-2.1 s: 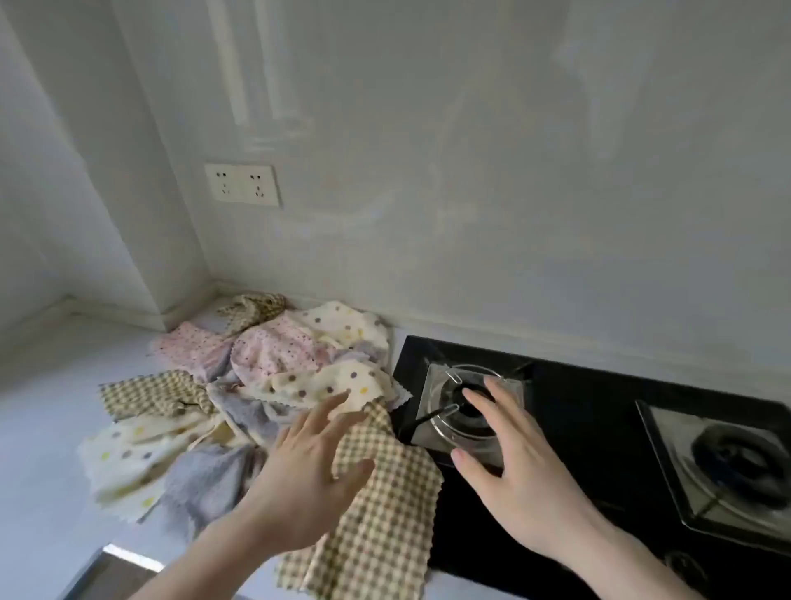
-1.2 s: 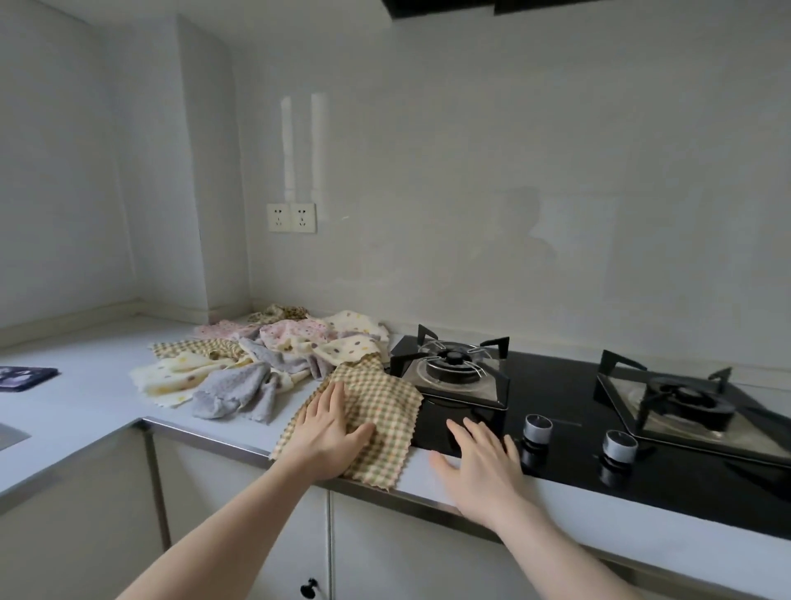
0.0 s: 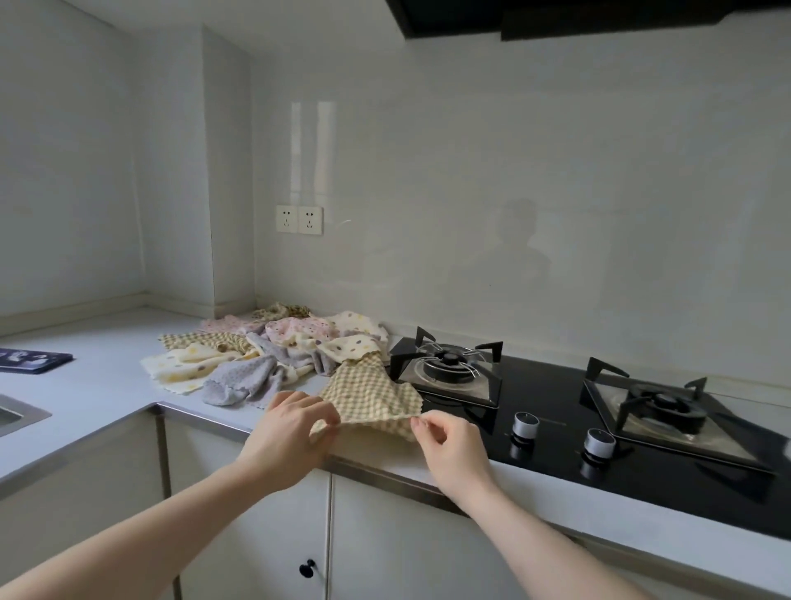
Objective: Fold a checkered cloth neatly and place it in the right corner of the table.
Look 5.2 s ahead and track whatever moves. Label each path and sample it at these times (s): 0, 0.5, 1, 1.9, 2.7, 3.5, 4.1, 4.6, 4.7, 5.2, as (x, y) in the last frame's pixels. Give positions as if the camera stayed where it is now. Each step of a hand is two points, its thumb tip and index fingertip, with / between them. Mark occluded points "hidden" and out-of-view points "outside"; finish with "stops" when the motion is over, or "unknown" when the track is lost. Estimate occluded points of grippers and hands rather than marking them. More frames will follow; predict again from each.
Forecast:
yellow-green checkered cloth: (365, 402) (431, 360) (446, 433) (447, 436) (445, 445) (447, 449) (446, 451) (436, 448) (428, 450) (412, 459)
left hand: (340, 425)/(335, 426) (389, 263)/(384, 265) (407, 332)/(391, 337) (409, 375)/(412, 376) (398, 449)/(390, 457) (394, 411)/(397, 414) (386, 418)/(391, 416) (386, 409)/(397, 411) (380, 406)/(396, 411) (378, 399)/(388, 414)
right hand: (414, 416)/(417, 441) (529, 274)/(526, 300) (523, 345)/(525, 363) (517, 404)/(509, 405) (523, 473)/(516, 474) (521, 449)/(524, 442) (503, 447)/(513, 458) (476, 400)/(489, 396) (457, 401)/(467, 394) (406, 430)/(407, 419)

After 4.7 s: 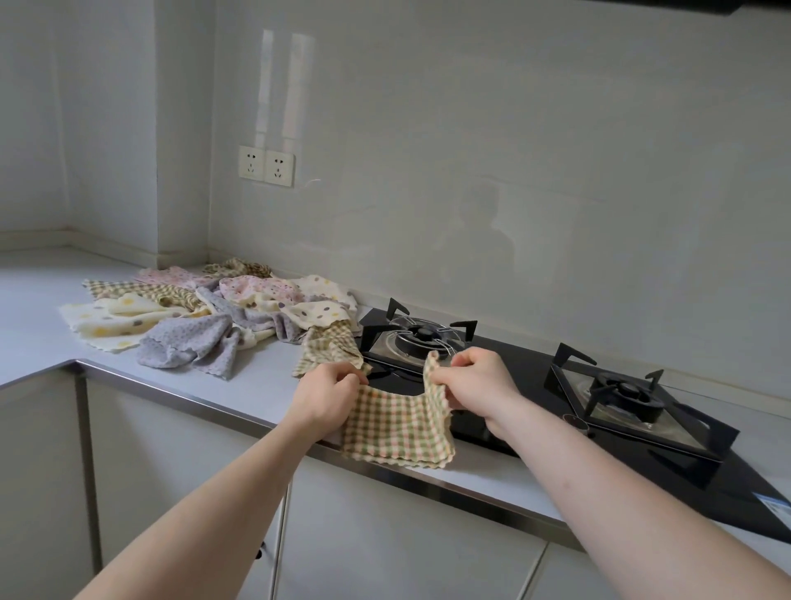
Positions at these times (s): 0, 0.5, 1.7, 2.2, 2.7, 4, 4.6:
yellow-green checkered cloth: (398, 428) (379, 436) (394, 418) (400, 409) (401, 415) (408, 401) (470, 341)
left hand: (352, 380)/(369, 387) (350, 372)/(360, 389) (369, 382)/(369, 379) (367, 392)/(377, 383) (377, 408)/(373, 414) (378, 401)/(384, 401) (441, 341)/(424, 353)
right hand: (438, 379)/(450, 372) (380, 407)/(381, 395) (418, 394)/(415, 380) (429, 405)/(416, 395) (427, 428)/(431, 429) (424, 414)/(429, 397) (487, 371)/(485, 360)

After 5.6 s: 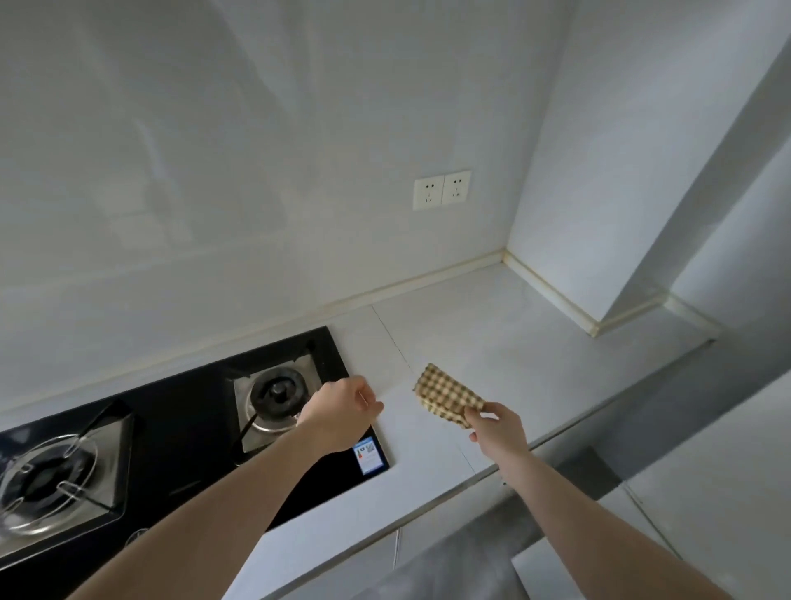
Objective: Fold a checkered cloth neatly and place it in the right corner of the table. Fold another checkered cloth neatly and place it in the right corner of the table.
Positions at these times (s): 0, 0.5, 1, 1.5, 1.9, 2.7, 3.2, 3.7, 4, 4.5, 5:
yellow-green checkered cloth: (447, 396) (499, 404) (513, 365) (517, 325) (518, 295) (510, 276) (510, 276) (510, 276) hidden hidden hidden
left hand: (379, 402)/(370, 408) (380, 404)/(382, 384) (399, 374)/(395, 353) (440, 376)/(403, 338) (447, 376)/(407, 337) (445, 375)/(406, 334) (433, 432)/(421, 389) (402, 525)/(383, 482) (298, 557)/(263, 522) outside outside
right hand: (462, 410)/(466, 412) (501, 428)/(501, 433) (512, 380)/(506, 389) (518, 345)/(521, 342) (518, 317)/(519, 314) (506, 302)/(509, 302) (474, 405)/(469, 378) (452, 479)/(442, 452) (363, 477)/(338, 453) outside/(111, 592) outside

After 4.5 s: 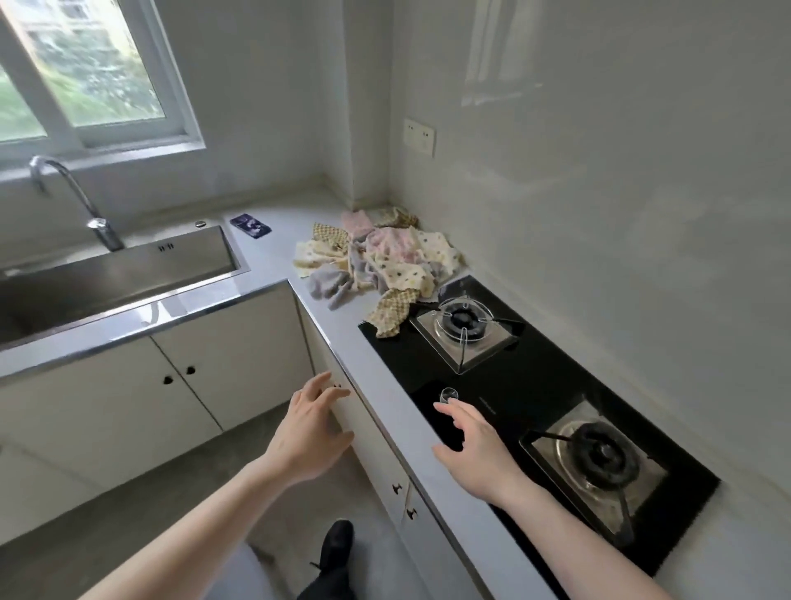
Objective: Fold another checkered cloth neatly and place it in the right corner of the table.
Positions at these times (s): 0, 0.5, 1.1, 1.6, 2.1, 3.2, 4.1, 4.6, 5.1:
yellow-green checkered cloth: (392, 312) (392, 312) (392, 312) (392, 312) (392, 312) (387, 335) (361, 368) (381, 363) (413, 330)
left hand: (349, 433)/(349, 391) (343, 338)/(354, 318) (357, 327)/(366, 304) (358, 334)/(367, 310) (353, 335)/(356, 323) (349, 309)/(351, 305) (307, 318)/(305, 318) (323, 305)/(319, 307) (350, 284)/(350, 287)
right hand: (438, 441)/(437, 400) (393, 347)/(402, 326) (383, 338)/(398, 327) (377, 341)/(388, 317) (370, 353)/(375, 344) (381, 361)/(375, 355) (332, 393)/(333, 402) (392, 368)/(387, 388) (425, 335)/(421, 340)

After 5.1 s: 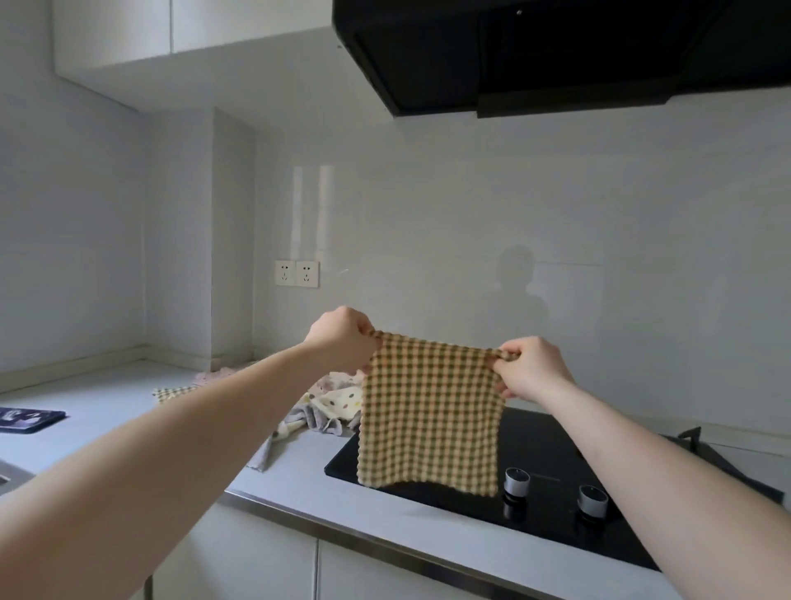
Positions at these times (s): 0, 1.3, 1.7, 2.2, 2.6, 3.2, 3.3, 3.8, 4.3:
yellow-green checkered cloth: (431, 414) (427, 494) (427, 493) (420, 501) (423, 501) (439, 489) (440, 489) (411, 495) (404, 499)
left hand: (373, 341)/(372, 347) (361, 462)/(349, 472) (366, 459)/(363, 463) (366, 463)/(364, 463) (355, 468)/(358, 459) (354, 464)/(367, 471) (355, 465)/(367, 472) (352, 469)/(368, 475) (359, 456)/(355, 473)
right hand: (496, 366)/(494, 374) (478, 464)/(477, 452) (477, 461)/(476, 451) (467, 469)/(472, 460) (466, 471)/(471, 466) (468, 442)/(473, 436) (457, 441)/(464, 432) (400, 451)/(403, 435) (408, 460)/(408, 446)

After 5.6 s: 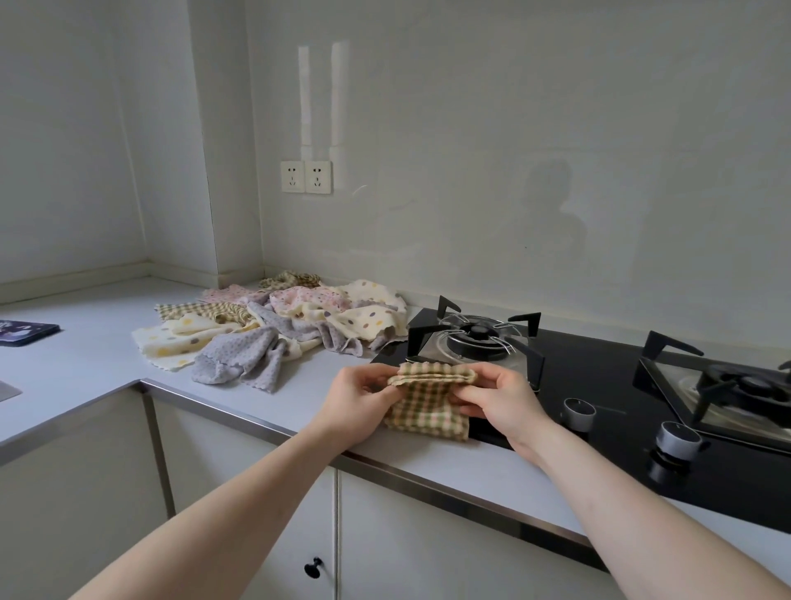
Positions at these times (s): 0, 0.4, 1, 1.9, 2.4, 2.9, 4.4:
yellow-green checkered cloth: (430, 398) (425, 405) (427, 410) (419, 403) (417, 398) (445, 364) outside
left hand: (401, 386)/(409, 377) (402, 393)/(408, 383) (422, 398)/(394, 402) (399, 394)/(397, 373) (393, 386)/(393, 378) (416, 365)/(416, 354) outside
right hand: (454, 391)/(449, 375) (448, 403)/(437, 395) (443, 401)/(438, 365) (446, 402)/(449, 395) (442, 412)/(439, 386) (477, 371)/(467, 348) outside

